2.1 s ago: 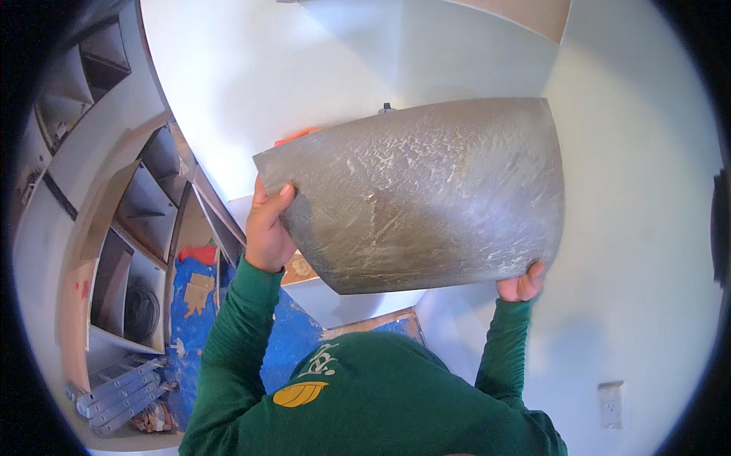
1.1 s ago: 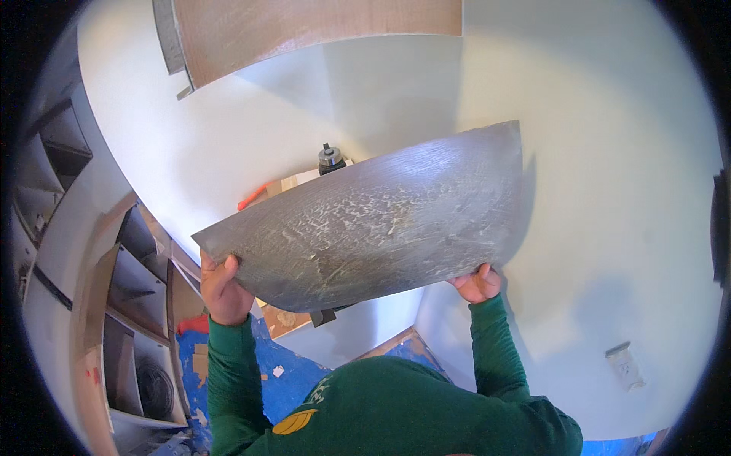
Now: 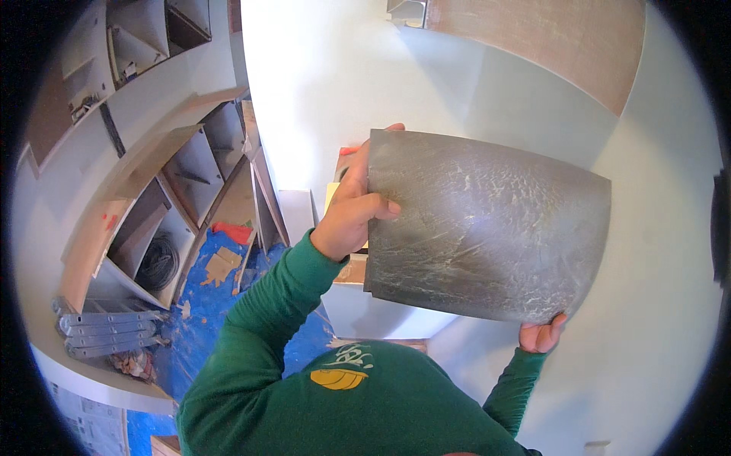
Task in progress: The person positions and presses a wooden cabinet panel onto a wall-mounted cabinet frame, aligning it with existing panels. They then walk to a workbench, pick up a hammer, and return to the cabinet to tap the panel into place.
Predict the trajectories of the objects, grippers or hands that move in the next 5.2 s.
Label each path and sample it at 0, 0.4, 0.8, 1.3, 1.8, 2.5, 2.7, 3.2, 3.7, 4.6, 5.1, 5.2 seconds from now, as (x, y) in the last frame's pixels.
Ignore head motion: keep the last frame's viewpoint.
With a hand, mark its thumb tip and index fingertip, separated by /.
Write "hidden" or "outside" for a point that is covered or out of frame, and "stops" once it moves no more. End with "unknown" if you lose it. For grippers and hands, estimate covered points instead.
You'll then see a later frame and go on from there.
wood-grain laminate sheet: (485, 228) (474, 231) (479, 229) (529, 239) (544, 269) (435, 187) (425, 178) (428, 169) (462, 158) (489, 51) (496, 44) (496, 46)
left hand: (393, 196)/(402, 132) (339, 135)/(406, 131) (343, 137)/(404, 130) (415, 214)/(416, 173) (544, 264)/(536, 220) (366, 135)/(375, 125) (305, 130)/(319, 117) (318, 126)/(332, 116) (357, 86)/(369, 59) outside outside outside

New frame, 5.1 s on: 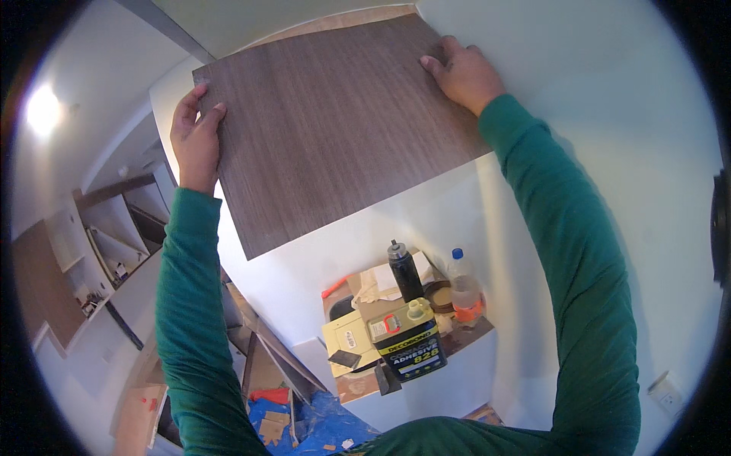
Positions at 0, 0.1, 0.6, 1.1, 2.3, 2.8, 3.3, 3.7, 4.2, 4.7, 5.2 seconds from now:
wood-grain laminate sheet: (333, 128) (332, 131) (342, 130) (338, 131) (353, 110) (360, 119) (355, 109) (355, 104) (358, 96) stops
left hand: (218, 107)/(206, 85) (216, 114)/(207, 94) (226, 138)/(200, 98) (220, 141)/(199, 104) (236, 111)/(219, 82) (231, 115)/(213, 85) (234, 108)/(216, 81) (233, 105)/(216, 80) (231, 102)/(217, 75) (238, 96)/(224, 71) (238, 100)/(225, 76)
right hand: (427, 59)/(444, 47) (431, 62)/(449, 50) (448, 87)/(464, 69) (503, 147)/(485, 144) (476, 95)/(479, 90) (487, 102)/(490, 96) (481, 91)/(485, 86) (484, 85)/(483, 83) (488, 75)/(487, 82) (478, 80)/(491, 76) (486, 82)/(487, 78)

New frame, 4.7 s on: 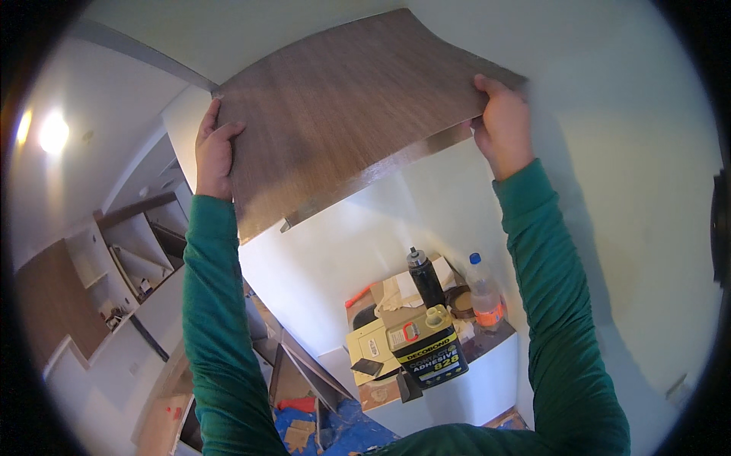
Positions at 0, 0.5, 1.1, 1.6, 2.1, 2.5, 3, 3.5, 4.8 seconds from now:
wood-grain laminate sheet: (354, 109) (353, 114) (348, 109) (349, 113) (344, 110) (350, 116) (358, 161) (413, 277) outside
left hand: (240, 123)/(224, 99) (240, 127)/(226, 103) (240, 124)/(221, 103) (240, 125)/(223, 104) (236, 126)/(220, 105) (238, 126)/(221, 106) (235, 187)/(208, 149) (315, 366)/(277, 352) outside
right hand: (471, 84)/(485, 78) (478, 86)/(481, 81) (480, 84)/(482, 81) (475, 89)/(485, 93) (459, 90)/(448, 89) (450, 104)/(447, 100) (493, 175)/(495, 157) (536, 305)/(532, 268) outside

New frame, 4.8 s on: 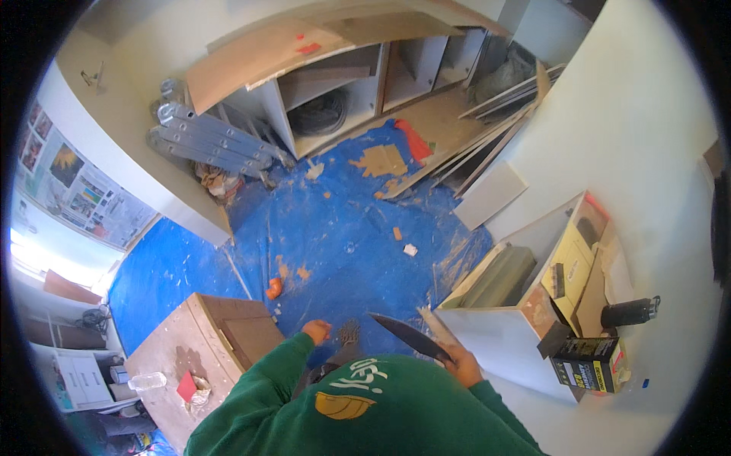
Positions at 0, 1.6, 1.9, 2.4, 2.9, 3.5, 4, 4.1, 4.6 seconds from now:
wood-grain laminate sheet: (411, 339) (481, 176) (502, 224) (513, 393) (629, 430) hidden hidden hidden hidden
left hand: (330, 329)/(323, 336) (505, 129)/(494, 138) (527, 140)/(516, 152) (595, 260)/(591, 275) (681, 334)/(711, 275) unknown
right hand: (438, 361)/(433, 346) (546, 248)/(552, 254) (522, 380)/(522, 380) outside unknown

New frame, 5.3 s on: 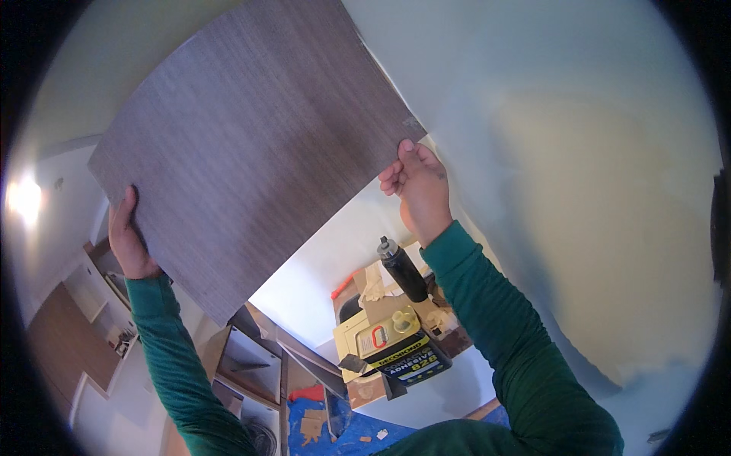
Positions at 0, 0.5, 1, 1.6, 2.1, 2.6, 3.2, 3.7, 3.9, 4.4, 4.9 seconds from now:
wood-grain laminate sheet: (254, 146) (253, 140) (271, 182) (270, 176) (264, 147) (259, 137) (269, 144) (252, 140) (246, 145) (238, 134) (237, 132)
left hand: (128, 188)/(135, 175) (132, 185)/(140, 174) (130, 210)/(123, 200) (236, 31)/(235, 12) (277, 22)/outside (277, 18)/outside (178, 73)/(161, 46) (110, 193)/(125, 180) (124, 191)/(126, 173) (131, 189)/(126, 173) (134, 179)/(131, 165)
right hand: (408, 140)/(398, 155) (404, 143)/(397, 153) (405, 168)/(408, 146) (411, 165)/(413, 143) (388, 133)/(384, 112) (364, 134)/(379, 100) (369, 140)/(385, 109) (369, 136)/(395, 102) (367, 134)/(394, 99) (364, 129)/(390, 92) (364, 112)/(388, 82)

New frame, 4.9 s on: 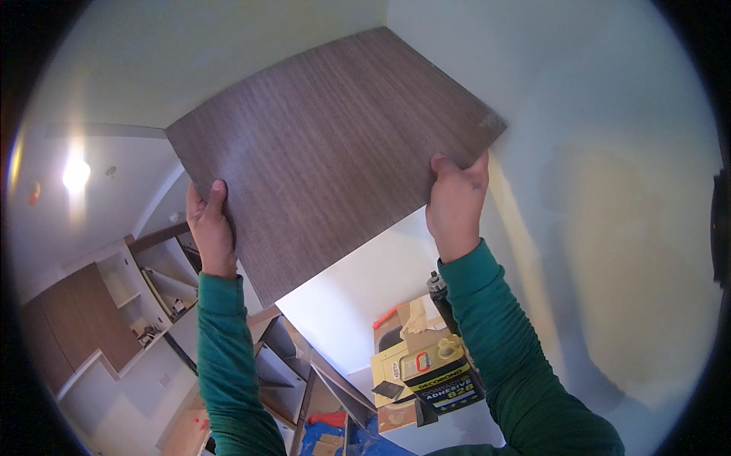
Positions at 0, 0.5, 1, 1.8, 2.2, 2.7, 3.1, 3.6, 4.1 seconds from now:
right hand: (440, 154)/(458, 129) (436, 157)/(458, 126) (436, 155)/(457, 124) (448, 148)/(455, 138) (452, 147)/(433, 148) (448, 152)/(435, 153) (447, 152)/(439, 155) (449, 152)/(437, 151) (448, 152)/(431, 159)

